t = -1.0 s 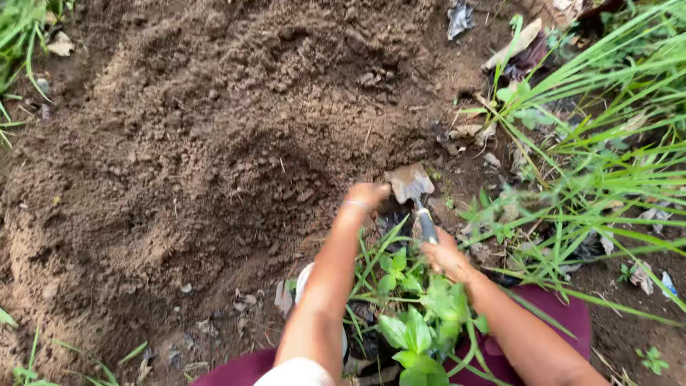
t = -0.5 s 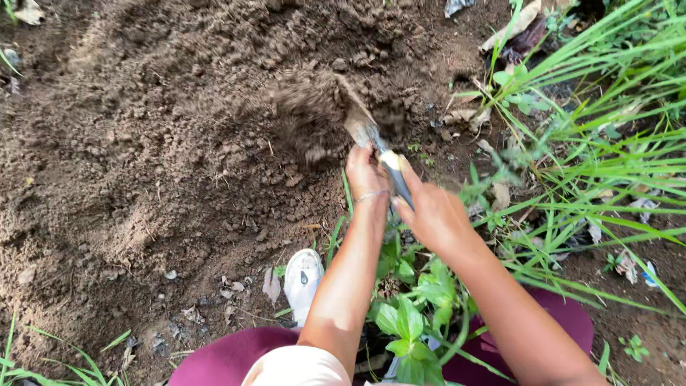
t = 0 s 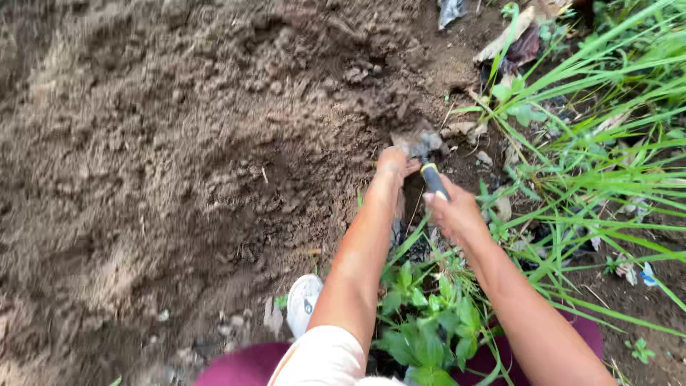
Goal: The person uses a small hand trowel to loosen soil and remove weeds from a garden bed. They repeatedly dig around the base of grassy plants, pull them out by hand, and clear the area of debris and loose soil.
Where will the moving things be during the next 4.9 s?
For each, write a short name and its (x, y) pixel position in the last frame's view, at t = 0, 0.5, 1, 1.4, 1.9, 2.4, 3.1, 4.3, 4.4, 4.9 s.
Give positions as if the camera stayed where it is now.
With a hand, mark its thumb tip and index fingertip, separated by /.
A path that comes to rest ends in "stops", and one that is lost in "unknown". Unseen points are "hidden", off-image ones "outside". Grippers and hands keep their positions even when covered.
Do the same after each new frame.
hand trowel with gray and yellow handle: (424, 162) (341, 124) (399, 193) (348, 138) (384, 212) (348, 193) (258, 135) (266, 216) (258, 205) (247, 221)
left hand: (403, 153)/(409, 151) (323, 121)/(329, 108) (378, 177)/(373, 184) (319, 130)/(325, 126) (284, 183)/(252, 178) (268, 154)/(231, 167) (125, 180)/(125, 170) (155, 193)/(146, 195) (161, 202)/(156, 201) (149, 190)/(145, 184)
right hand: (430, 203)/(433, 179) (379, 193)/(373, 143) (415, 237)/(412, 201) (381, 192)/(369, 143) (415, 257)/(408, 216) (372, 229)/(366, 195) (335, 172)/(291, 139) (317, 227)/(300, 225) (306, 239)/(288, 217) (301, 262)/(281, 218)

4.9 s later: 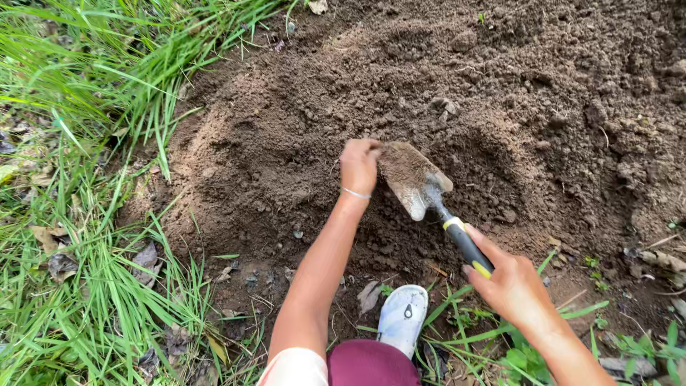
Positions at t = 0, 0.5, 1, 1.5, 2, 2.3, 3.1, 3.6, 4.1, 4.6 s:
hand trowel with gray and yellow handle: (442, 210) (456, 208) (546, 205) (553, 164) (582, 172) (660, 211) (647, 207) (638, 229) (685, 358) (642, 316)
left hand: (378, 149)/(377, 144) (392, 134)/(393, 129) (382, 159)/(377, 150) (449, 100)/(454, 92) (416, 131)/(420, 119) (436, 118)/(444, 103) (499, 155)/(507, 143) (495, 170)/(499, 166) (567, 238)/(575, 236) (569, 256)/(567, 251)
right hand: (464, 268)/(469, 225) (483, 268)/(482, 226) (556, 259)/(563, 221) (578, 244)/(578, 196) (575, 220)/(583, 186) (651, 291)/(679, 249) (618, 274)/(656, 238) (618, 261)/(645, 243) outside (631, 365)/(650, 346)

